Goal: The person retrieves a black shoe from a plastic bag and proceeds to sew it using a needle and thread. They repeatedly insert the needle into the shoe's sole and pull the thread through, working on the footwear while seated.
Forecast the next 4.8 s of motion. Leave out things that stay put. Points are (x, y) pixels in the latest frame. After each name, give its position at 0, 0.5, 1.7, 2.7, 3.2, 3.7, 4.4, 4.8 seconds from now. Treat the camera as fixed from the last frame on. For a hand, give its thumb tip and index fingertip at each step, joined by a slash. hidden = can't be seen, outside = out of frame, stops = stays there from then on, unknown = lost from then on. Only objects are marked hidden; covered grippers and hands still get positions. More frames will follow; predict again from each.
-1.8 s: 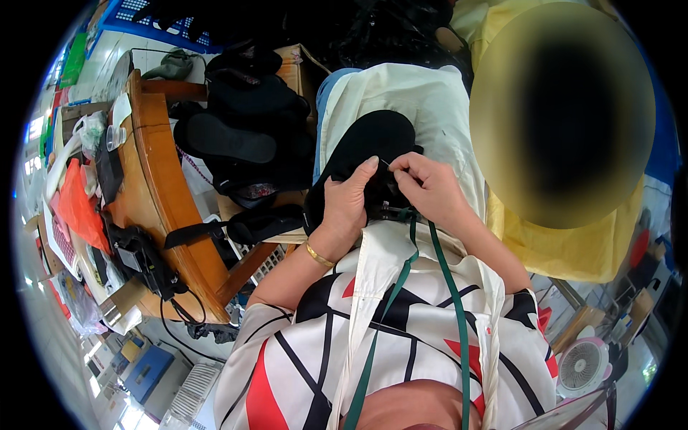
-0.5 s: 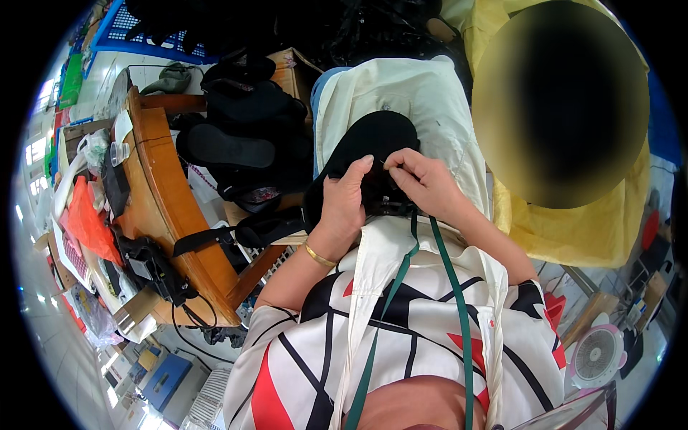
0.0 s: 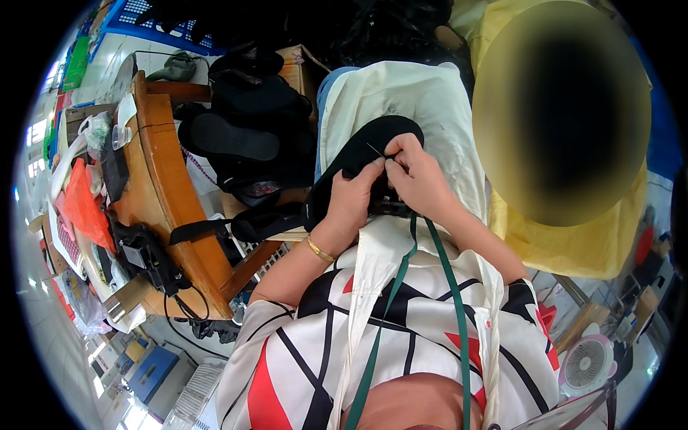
black cloth shoe with bow: (355, 159) (357, 160) (400, 145) stops
sewing needle with black thread: (376, 152) (402, 130) (542, 160) (410, 183) (413, 185) (419, 192) (424, 195) (422, 189)
left hand: (381, 161)/(384, 156) (397, 177)/(390, 179) (405, 184)/(401, 176) (393, 169)/(400, 177) (401, 174)/(403, 177) (412, 190)/(412, 183) stops
right hand: (390, 162)/(392, 157) (410, 133)/(408, 136) (560, 164)/(560, 159) (422, 190)/(418, 185) (423, 191)/(418, 190) (420, 190)/(420, 193) (428, 194)/(422, 192) (421, 190)/(420, 178)

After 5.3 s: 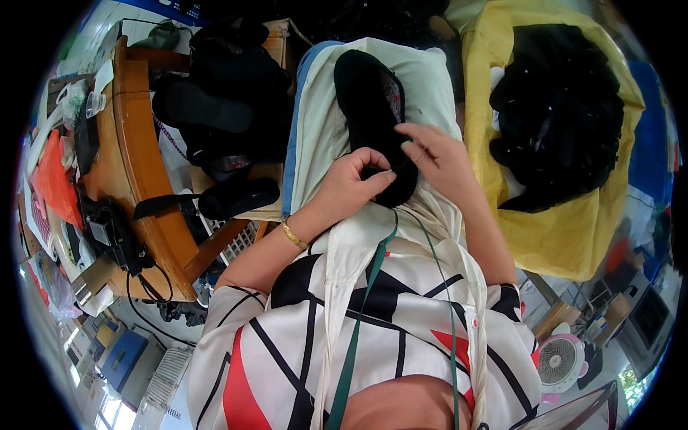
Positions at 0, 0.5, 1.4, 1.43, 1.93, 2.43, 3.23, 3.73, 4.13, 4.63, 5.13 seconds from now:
black cloth shoe with bow: (375, 124) (367, 128) (369, 134) (368, 134) (367, 131) (366, 130) (365, 131) (365, 122) (365, 134) stops
sewing needle with black thread: (398, 162) (395, 152) (559, 182) (561, 184) (406, 163) (363, 175) (361, 176) (341, 168) (421, 111) (369, 158) (362, 181)
left hand: (391, 177)/(388, 170) (364, 171)/(361, 167) (359, 194)/(362, 184) (359, 193)/(362, 183) (351, 195)/(357, 188) (348, 194)/(354, 185) (351, 196)/(353, 186) (351, 195)/(353, 188) (351, 187)/(352, 180) (351, 185)/(346, 175) (348, 187)/(344, 178)
right hand: (407, 144)/(406, 137) (384, 157)/(385, 154) (593, 179)/(587, 182) (594, 181)/(589, 183) (426, 163)/(418, 158) (380, 182)/(374, 175) (374, 178)/(370, 174) (355, 166)/(356, 160) (439, 90)/(428, 103) (383, 163)/(382, 157) (379, 189)/(374, 182)

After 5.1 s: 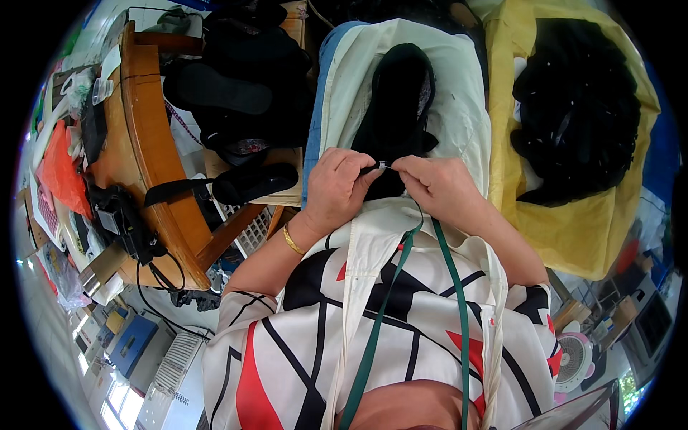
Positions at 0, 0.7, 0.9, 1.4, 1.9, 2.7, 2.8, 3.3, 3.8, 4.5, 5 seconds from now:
sewing needle with black thread: (389, 167) (382, 165) (382, 163) (368, 149) (375, 153) (366, 93) (379, 96) (443, 115) (411, 131) (404, 142) (412, 139)
right hand: (407, 176)/(402, 169) (390, 174)/(393, 166) (388, 171)/(392, 164) (381, 158)/(385, 154) (383, 159)/(391, 158) (373, 94)/(380, 119) (414, 55)/(406, 75) (459, 112)/(453, 103) (405, 171)/(409, 161) (402, 171)/(404, 166) (412, 167)/(414, 165)

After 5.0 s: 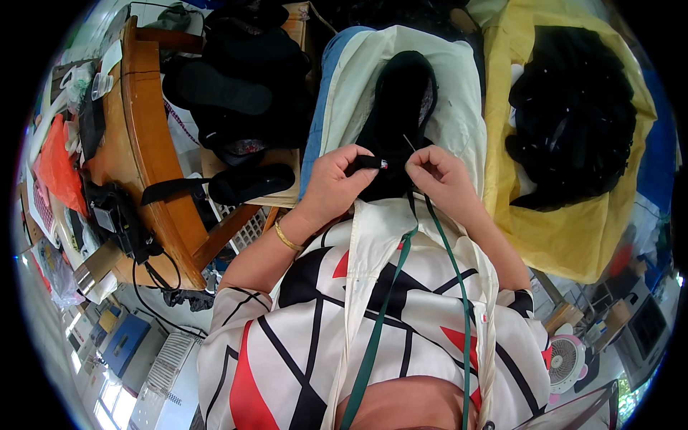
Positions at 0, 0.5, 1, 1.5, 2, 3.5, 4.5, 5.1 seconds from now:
black cloth shoe with bow: (399, 121) (398, 121) (396, 122) (397, 118) (394, 116) (363, 86) (373, 125) (369, 123)
sewing needle with black thread: (410, 143) (415, 140) (471, 119) (398, 122) (383, 114) (508, 93) (377, 62) (379, 74)
left hand: (375, 170)/(376, 166) (369, 173)/(373, 165) (371, 174)/(379, 167) (376, 176)/(379, 169) (376, 175)/(375, 167) (313, 109)/(298, 90) (357, 107)/(356, 98) (357, 113)/(353, 97)
right hand: (408, 171)/(411, 169) (410, 168)/(416, 165) (479, 114)/(474, 122) (418, 149)/(408, 138) (410, 151)/(405, 144) (502, 92)/(503, 90) (382, 98)/(378, 78) (379, 102)/(379, 93)

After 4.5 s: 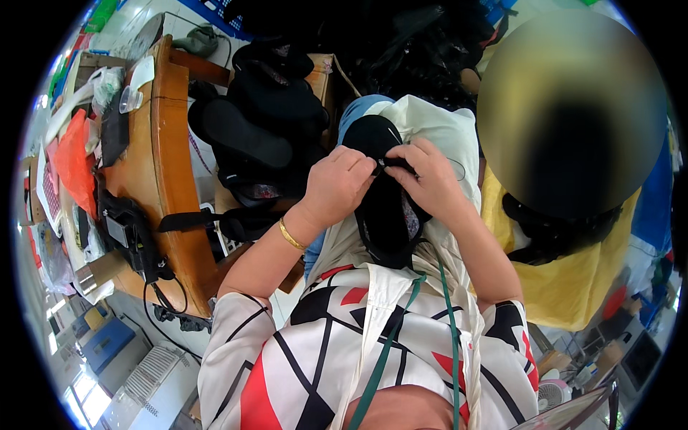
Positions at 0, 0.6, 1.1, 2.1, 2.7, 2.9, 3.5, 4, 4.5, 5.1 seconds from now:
sewing needle with black thread: (393, 135) (393, 145) (397, 156) (401, 189) (496, 215) (463, 212) (379, 161) stops
left hand: (372, 175)/(372, 168) (370, 180)/(369, 166) (375, 170)/(368, 172) (371, 167)/(373, 148) (392, 158)/(369, 150) (390, 150)/(369, 148) (366, 151)/(359, 162) stops
right hand: (394, 170)/(393, 151) (391, 173)/(391, 163) (391, 182)/(400, 181) (424, 184)/(418, 203) (499, 212)/(496, 207) (475, 198)/(470, 195) (390, 176)/(388, 175) (386, 177)/(385, 175) (379, 172)/(384, 167) (380, 171)/(385, 165)

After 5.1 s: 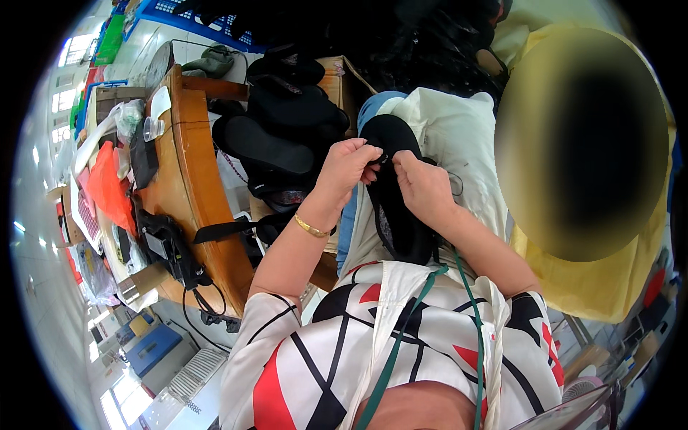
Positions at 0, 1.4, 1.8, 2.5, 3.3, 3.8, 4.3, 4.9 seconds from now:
black cloth shoe with bow: (393, 193) (400, 190) (403, 190) (395, 197) (413, 240) (421, 232) (415, 232) (426, 226)
sewing needle with black thread: (391, 160) (514, 135) (419, 133) (400, 122) (471, 204) (467, 221) (435, 204) (540, 218)
left hand: (380, 148)/(376, 158) (387, 150)/(377, 151) (387, 163)/(384, 146) (390, 151)/(386, 134) (452, 213)/(433, 219) (435, 216)/(429, 216) (434, 207)/(430, 206) (425, 201)/(421, 207)
right hand: (398, 168)/(401, 162) (533, 123)/(532, 121) (425, 136)/(426, 128) (415, 129)/(413, 144) (467, 223)/(469, 224) (479, 227)/(477, 223) (444, 212)/(446, 209) (549, 206)/(548, 213)

